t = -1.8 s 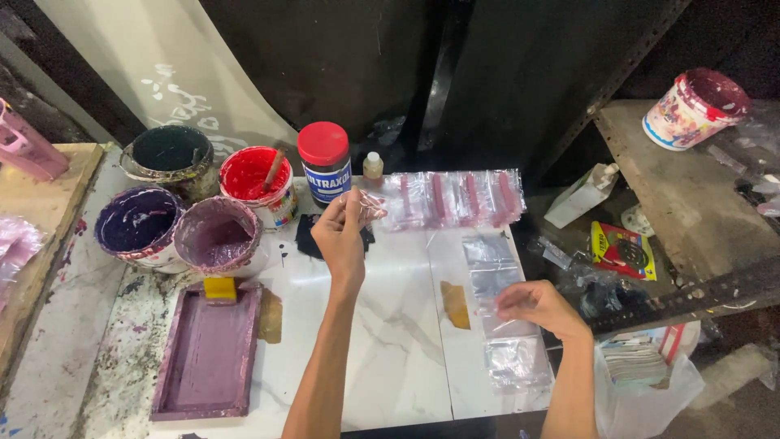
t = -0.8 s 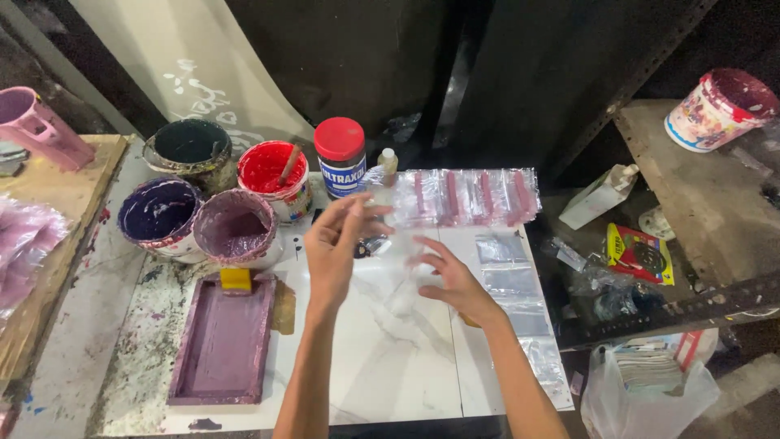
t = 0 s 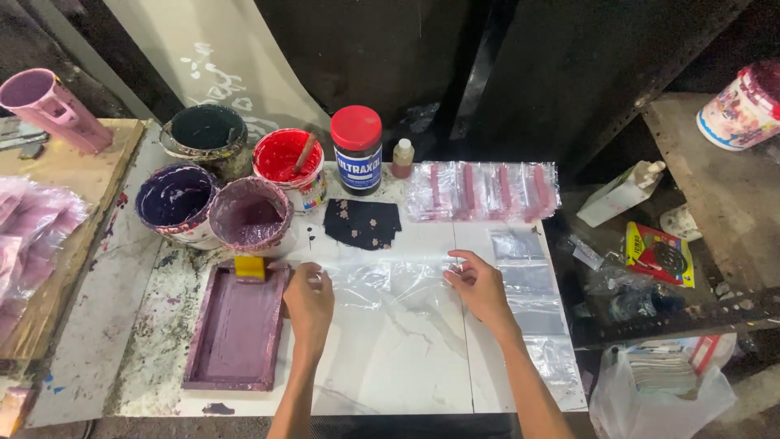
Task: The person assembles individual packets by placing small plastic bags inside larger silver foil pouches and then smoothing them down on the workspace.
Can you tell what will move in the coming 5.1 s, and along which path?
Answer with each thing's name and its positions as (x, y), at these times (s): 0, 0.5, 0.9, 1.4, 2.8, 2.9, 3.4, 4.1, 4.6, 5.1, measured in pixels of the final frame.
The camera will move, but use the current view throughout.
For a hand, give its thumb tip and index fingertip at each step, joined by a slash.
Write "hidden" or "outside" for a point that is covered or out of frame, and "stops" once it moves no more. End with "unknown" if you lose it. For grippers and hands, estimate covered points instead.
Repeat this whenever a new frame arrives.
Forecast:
clear plastic bag strip: (385, 280) (385, 283) (384, 295) (384, 297) (384, 301) stops
left hand: (322, 277)/(320, 269) (317, 290)/(316, 273) (315, 298)/(308, 278) (305, 301)/(304, 284) (303, 311)/(298, 291) (305, 309)/(296, 291) (309, 314)/(292, 291) (309, 314)/(294, 292) (313, 312)/(299, 291) (303, 316)/(294, 293)
right hand: (448, 277)/(450, 256) (454, 284)/(451, 269) (453, 286)/(449, 273) (453, 284)/(451, 269) (460, 289)/(459, 290) (461, 289)/(459, 289) (460, 288)/(457, 284) stops

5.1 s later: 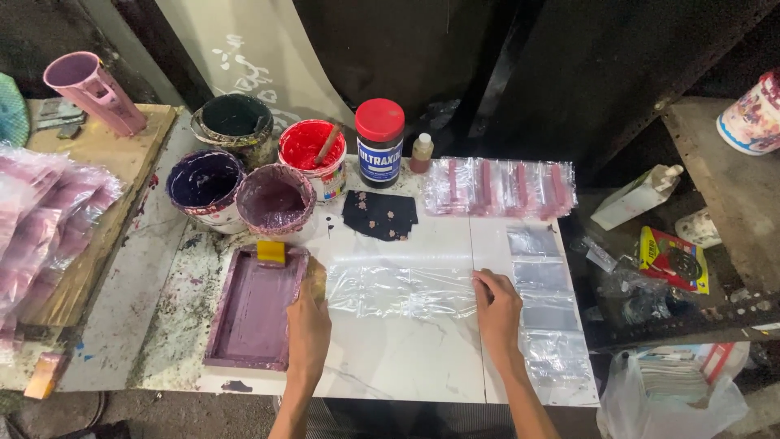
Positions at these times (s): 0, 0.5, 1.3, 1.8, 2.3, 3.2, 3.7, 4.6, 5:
left hand: (322, 300)/(313, 278) (324, 301)/(312, 281) (325, 298)/(313, 281) (320, 304)/(315, 283) (325, 300)/(314, 282) (365, 297)/(360, 267) (351, 300)/(346, 268) (362, 312)/(368, 281) (384, 323)/(391, 297)
right hand: (477, 283)/(472, 275) (479, 283)/(473, 275) (476, 284)/(477, 271) (481, 294)/(480, 273) (479, 294)/(478, 280) (406, 303)/(406, 271) (460, 299)/(466, 270) (417, 314)/(416, 284) (434, 318)/(431, 312)

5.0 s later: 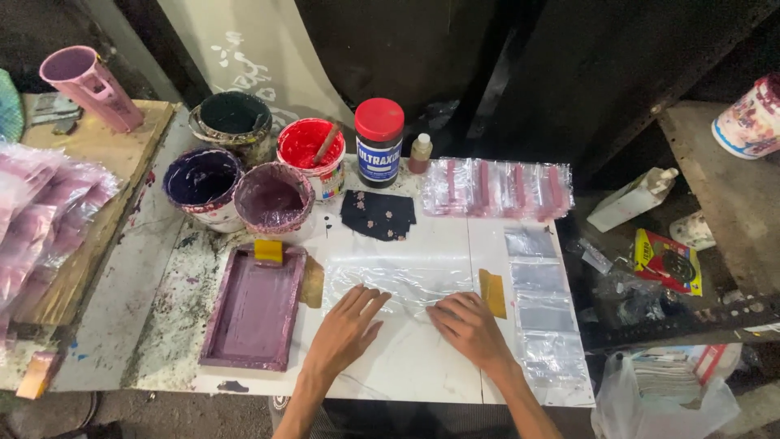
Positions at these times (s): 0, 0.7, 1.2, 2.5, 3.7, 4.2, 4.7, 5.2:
left hand: (381, 322)/(388, 296) (346, 313)/(358, 301) (326, 320)/(345, 310) (321, 307)/(333, 277) (362, 308)/(373, 276) (362, 305)/(366, 276) (350, 303)/(350, 272) (329, 314)/(335, 276)
right hand: (432, 318)/(428, 311) (451, 315)/(444, 310) (460, 324)/(452, 315) (345, 353)/(339, 308) (387, 332)/(373, 301) (401, 317)/(391, 281) (378, 320)/(368, 286) (354, 345)/(337, 305)

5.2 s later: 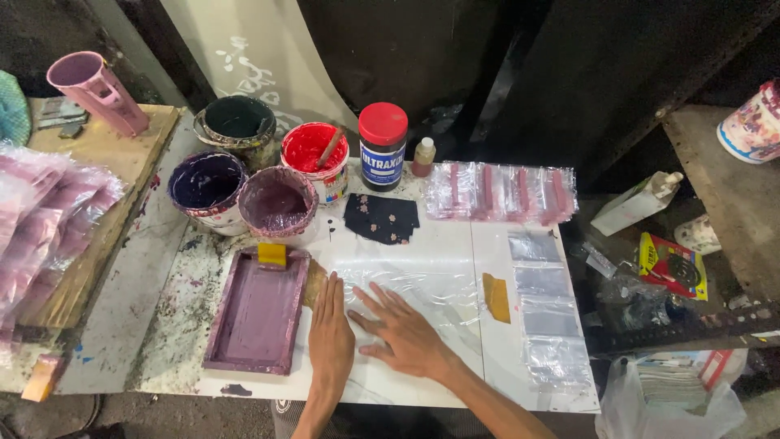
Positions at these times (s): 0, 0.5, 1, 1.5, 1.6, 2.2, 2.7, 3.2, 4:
left hand: (333, 318)/(338, 281) (323, 312)/(335, 277) (327, 296)/(332, 274) (335, 289)/(338, 270) (352, 304)/(342, 278) (338, 299)/(342, 296) (348, 292)/(348, 282) (333, 288)/(345, 269) (332, 279)/(345, 261)
right hand: (358, 351)/(341, 310) (360, 316)/(352, 279) (341, 315)/(339, 276) (383, 280)/(374, 266) (399, 274)/(394, 259) (445, 279)/(445, 280) (458, 288)/(456, 271) (473, 284)/(469, 279) (486, 279)/(480, 273)

